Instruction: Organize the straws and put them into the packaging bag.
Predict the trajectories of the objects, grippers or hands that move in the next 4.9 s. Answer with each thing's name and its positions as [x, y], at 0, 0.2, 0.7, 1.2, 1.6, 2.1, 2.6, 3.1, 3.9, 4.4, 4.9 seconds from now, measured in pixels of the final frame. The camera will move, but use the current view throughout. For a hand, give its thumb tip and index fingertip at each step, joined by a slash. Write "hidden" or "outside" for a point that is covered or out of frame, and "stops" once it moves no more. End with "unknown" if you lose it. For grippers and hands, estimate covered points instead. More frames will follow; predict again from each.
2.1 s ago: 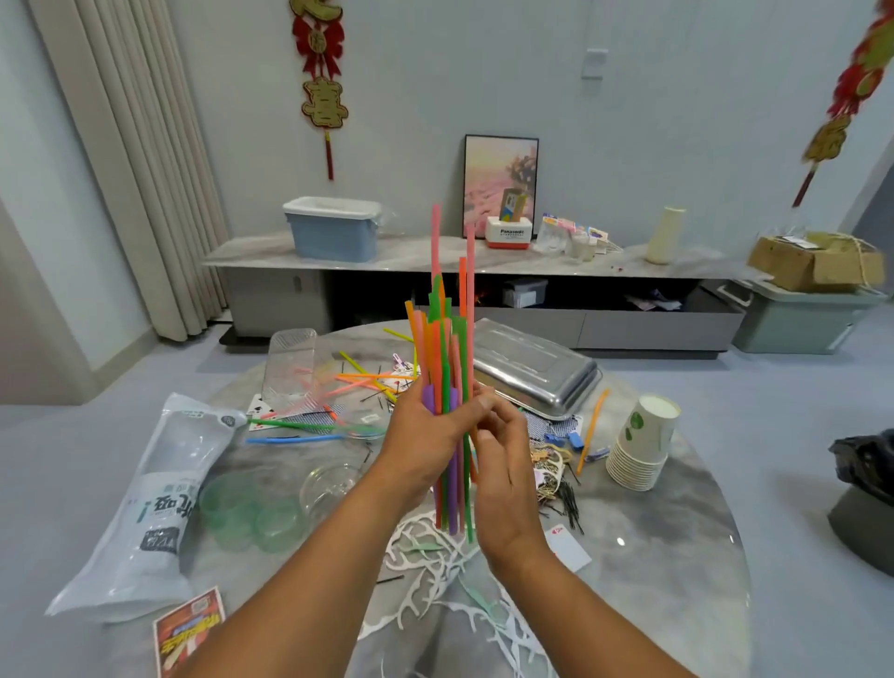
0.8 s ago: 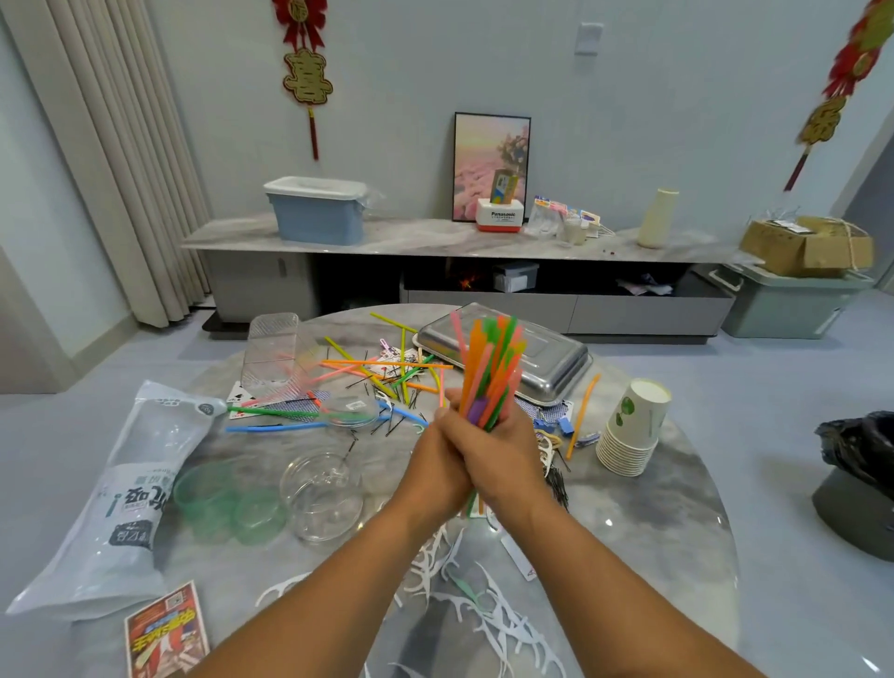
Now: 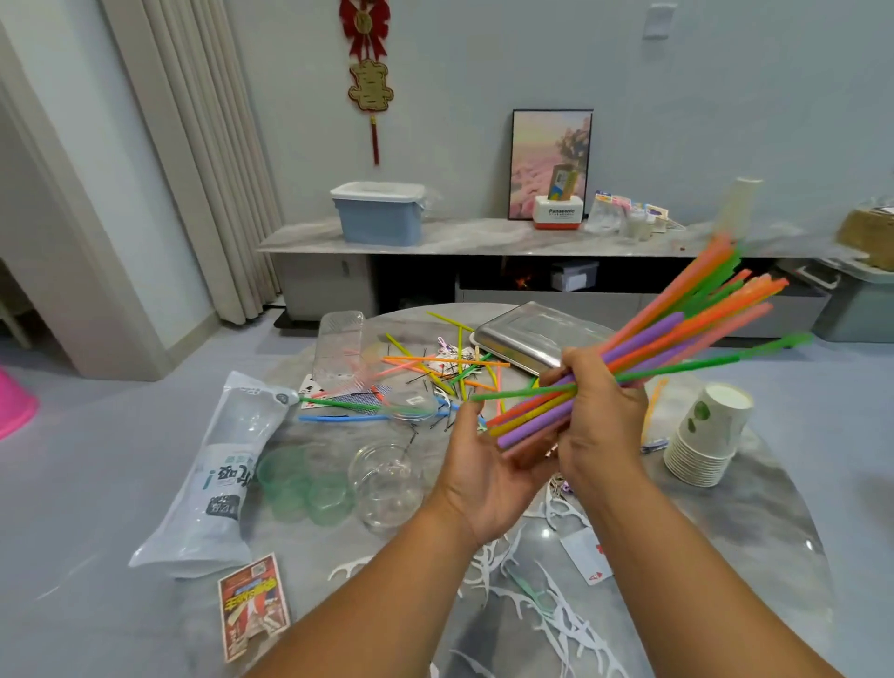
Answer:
bundle of multicolored straws with purple ones: [629, 356] [621, 360] [623, 357] [593, 360] [569, 366] [530, 340] [562, 338] [585, 342] [595, 335] [460, 367] [328, 400]
white plastic straw packaging bag: [223, 475] [223, 475] [223, 475] [225, 470] [212, 457] [279, 377] [305, 405] [304, 386] [320, 396] [245, 437] [298, 411]
left hand: [496, 390]/[555, 406] [442, 395]/[518, 403] [438, 363]/[452, 372] [243, 482]/[172, 447] [236, 489]/[196, 469] [296, 343]/[316, 334] [357, 365]/[384, 347] [397, 353]/[423, 361] [381, 336]/[454, 353] [354, 355]/[375, 364] [410, 364]/[438, 380]
right hand: [560, 360]/[566, 364] [553, 361]/[562, 364] [543, 367]/[554, 371] [515, 382]/[527, 379] [490, 391]/[497, 397] [454, 309]/[456, 329] [467, 308]/[464, 314] [478, 325]/[475, 331] [443, 343]/[446, 315] [483, 334]/[493, 326] [427, 380]/[412, 353]

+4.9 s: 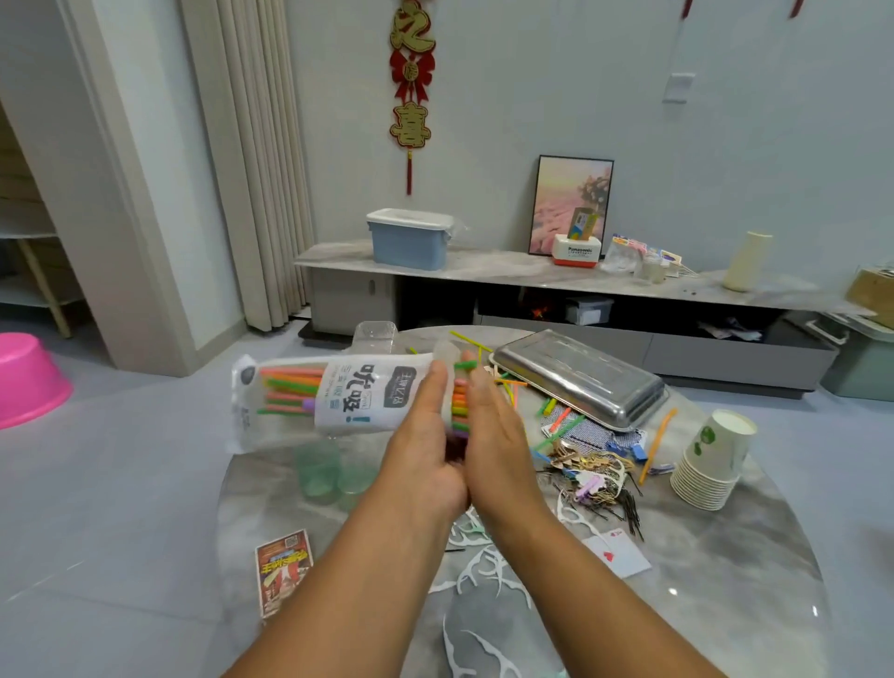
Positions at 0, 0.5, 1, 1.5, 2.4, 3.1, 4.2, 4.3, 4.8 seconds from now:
bundle of multicolored straws with purple ones: [366, 394] [341, 340] [271, 440] [290, 451] [308, 428] stops
white plastic straw packaging bag: [349, 394] [344, 342] [270, 443] [289, 454] [305, 434] stops
stainless steel tray: [578, 377] [578, 377] [578, 377] [578, 377] [578, 377] [571, 367] [519, 290] [521, 287] [530, 303]
left hand: [458, 356]/[479, 371] [438, 381]/[433, 388] [275, 488]/[254, 490] [289, 500]/[279, 500] [464, 424]/[440, 403] [551, 384]/[544, 382] [473, 279]/[487, 285] [471, 273]/[485, 278] [480, 283]/[492, 288]
right hand: [472, 369]/[458, 348] [516, 357]/[506, 347] [488, 427]/[479, 445] [497, 437]/[485, 443] [586, 471]/[571, 452] [615, 384]/[638, 401] [618, 408]/[634, 417] [597, 381]/[611, 399] [498, 388]/[502, 378]

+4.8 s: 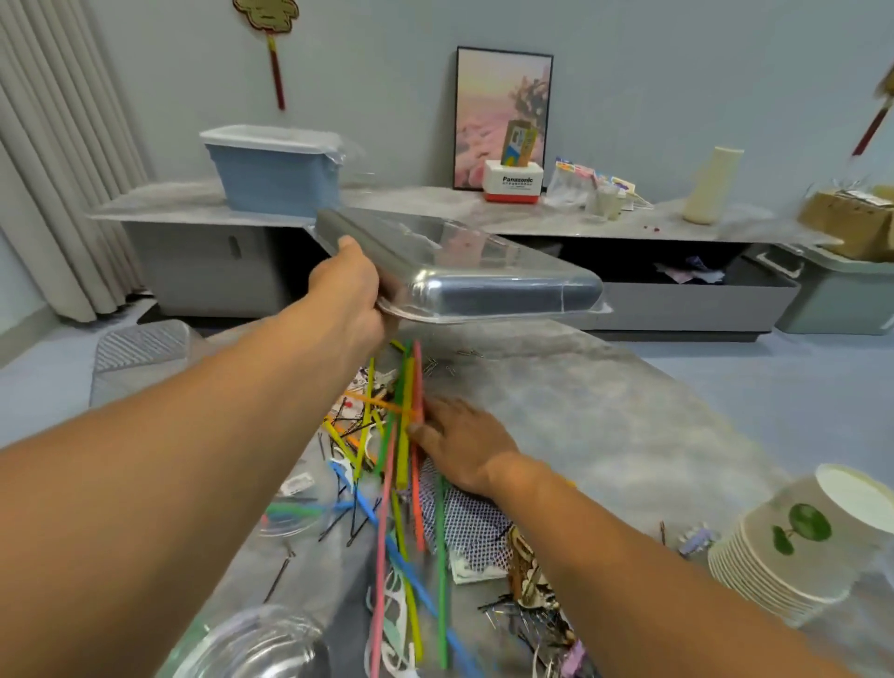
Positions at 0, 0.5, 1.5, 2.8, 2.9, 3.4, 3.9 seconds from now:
stainless steel tray: [454, 266] [541, 358] [621, 377] [605, 367] stops
bundle of yellow, orange, pink and green straws: hidden hidden hidden [358, 423] [349, 428] [370, 384] [359, 409]
left hand: [355, 237]/[382, 245] [444, 327]/[470, 351] [579, 419]/[552, 399] [362, 350]/[305, 343] [365, 348]/[308, 345] [425, 375]/[402, 348] [261, 294]/[212, 244]
right hand: [411, 421]/[420, 392] [543, 445]/[537, 435] [583, 443]/[567, 437] [442, 343]/[479, 326] [439, 340]/[470, 323] [411, 348]/[404, 344] [367, 381]/[362, 364]

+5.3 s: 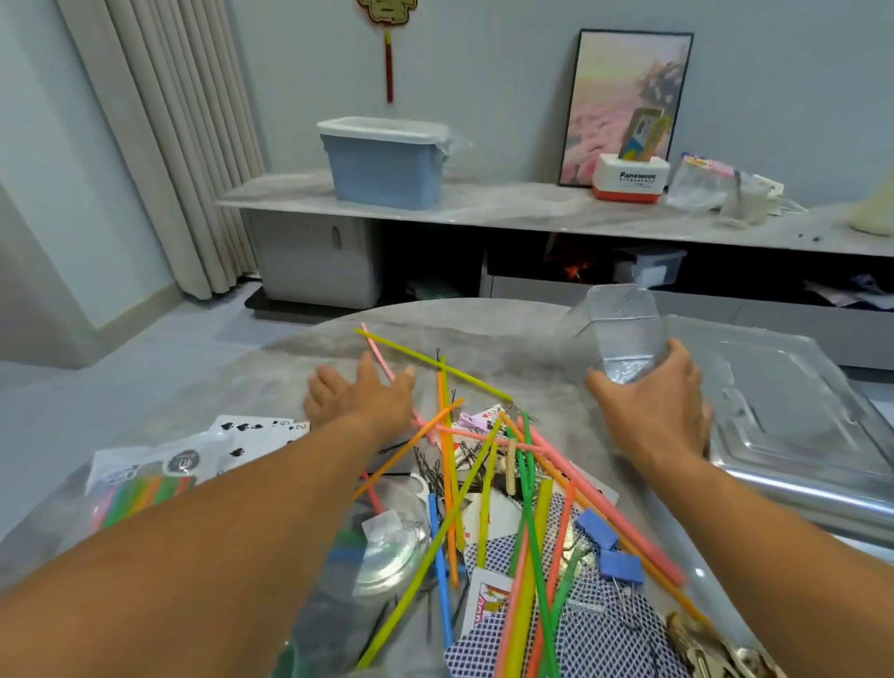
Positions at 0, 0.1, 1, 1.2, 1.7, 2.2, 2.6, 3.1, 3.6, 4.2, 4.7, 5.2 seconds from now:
bundle of yellow, orange, pink and green straws: [444, 433] [444, 431] [444, 405] [447, 408] [448, 355] [428, 179] [372, 165] [495, 174] hidden hidden outside outside
small bunch of green, pink and orange straws: [573, 496] [573, 496] [573, 496] [573, 496] [573, 496] [575, 564] [663, 527] hidden hidden hidden hidden hidden
left hand: [409, 366]/[365, 353] [428, 367]/[393, 355] [438, 363]/[457, 378] [448, 364]/[457, 391] [455, 314]/[466, 326] [459, 114]/[447, 174] [403, 78]/[398, 158] outside/[586, 138] unknown
right hand: [589, 372]/[660, 347] [585, 371]/[666, 345] [428, 398]/[445, 413] [448, 406]/[455, 418] [511, 366]/[503, 372] [513, 515]/[559, 468] [576, 416]/[582, 442] [858, 60]/[796, 139] unknown

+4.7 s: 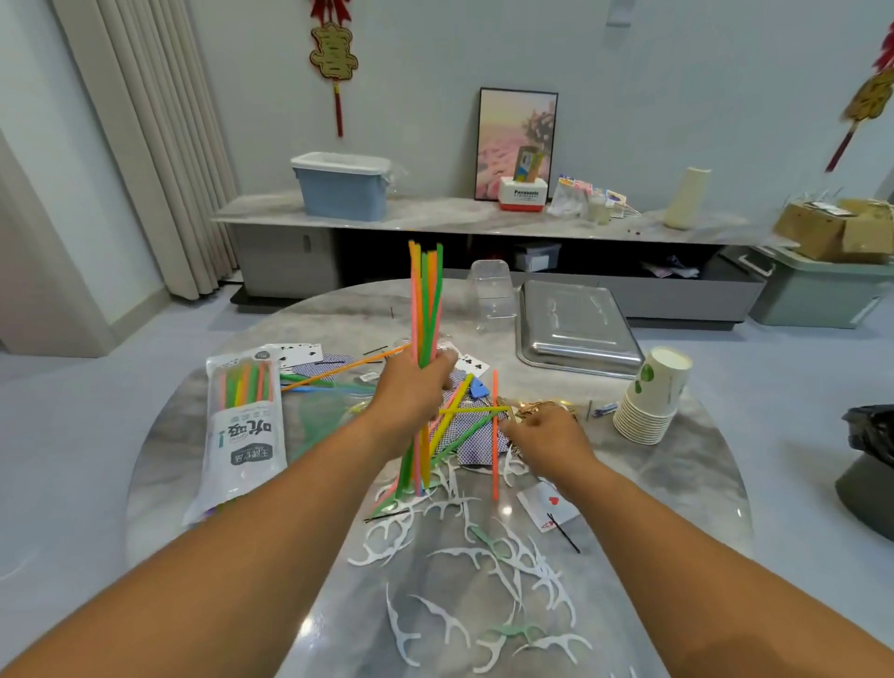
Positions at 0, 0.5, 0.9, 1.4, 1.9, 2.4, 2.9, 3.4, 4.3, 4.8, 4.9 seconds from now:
bundle of yellow, orange, pink and green straws: [422, 366] [441, 413] [453, 415] [425, 429] [418, 441] [413, 436] [401, 406] [467, 366] [510, 364] [511, 368] [509, 360]
left hand: [450, 352]/[445, 373] [448, 414]/[436, 428] [460, 408]/[446, 419] [443, 424]/[425, 416] [430, 439]/[412, 432] [436, 420]/[427, 432] [428, 393]/[427, 397] [481, 406]/[492, 369] [483, 461]/[472, 399] [344, 347]/[358, 322] [317, 351]/[325, 330]
right hand: [505, 424]/[523, 453] [476, 447]/[483, 451] [464, 443]/[464, 446] [457, 442]/[456, 447] [457, 461]/[446, 460] [441, 436]/[447, 443] [424, 394]/[428, 404] [427, 374]/[443, 364] [478, 346]/[488, 349] [481, 362]/[485, 371] [482, 355]/[485, 366]

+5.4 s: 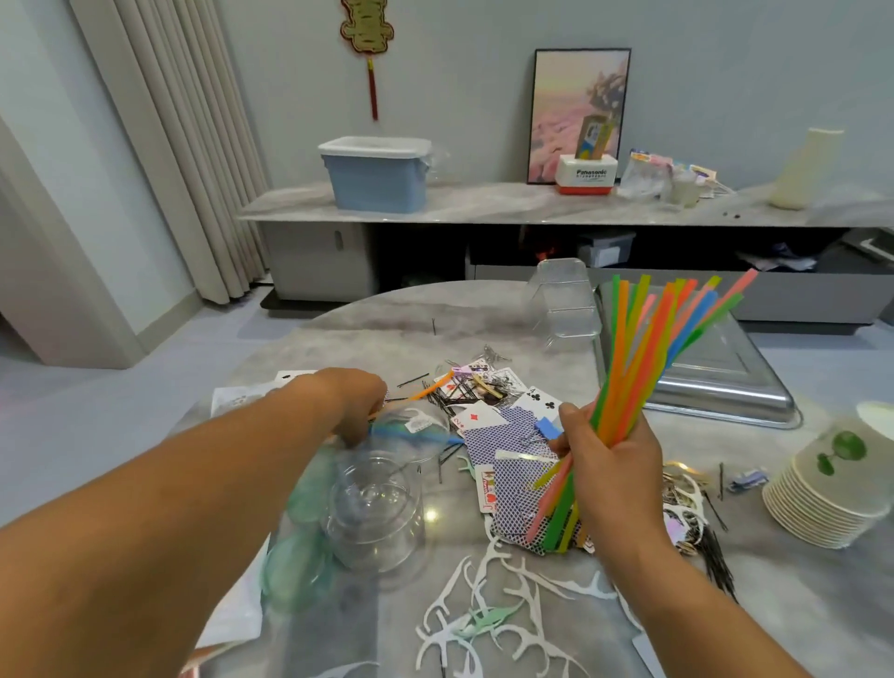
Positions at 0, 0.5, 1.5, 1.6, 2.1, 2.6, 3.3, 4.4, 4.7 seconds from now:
bundle of multicolored straws with purple ones: [218, 530] [218, 530] [218, 530] [218, 530] [218, 530] [220, 459] [157, 440] [191, 462] [208, 423]
white plastic straw packaging bag: [237, 587] [237, 587] [237, 587] [237, 587] [237, 587] [214, 530] [134, 445] [162, 512] [201, 464]
bundle of yellow, orange, pink and green straws: [615, 412] [621, 406] [643, 415] [632, 444] [634, 501] [664, 464] [648, 424] [539, 426] [594, 399]
small bunch of orange, green and blue straws: [384, 422] [420, 344] hidden hidden hidden hidden hidden hidden hidden
left hand: [352, 440]/[363, 416] [401, 343]/[393, 348] [659, 594]/[650, 470] [655, 637]/[629, 497] [619, 659]/[576, 516] [249, 478]/[186, 452] [221, 409]/[212, 418] [351, 392]/[282, 439] [328, 352]/[319, 384]
right hand: [570, 402]/[573, 416] [570, 395]/[572, 409] [576, 425]/[616, 377] [569, 464]/[591, 433] [567, 521]/[583, 503] [600, 485]/[606, 488] [566, 439]/[569, 442] [411, 436]/[451, 436] [446, 414]/[479, 430]

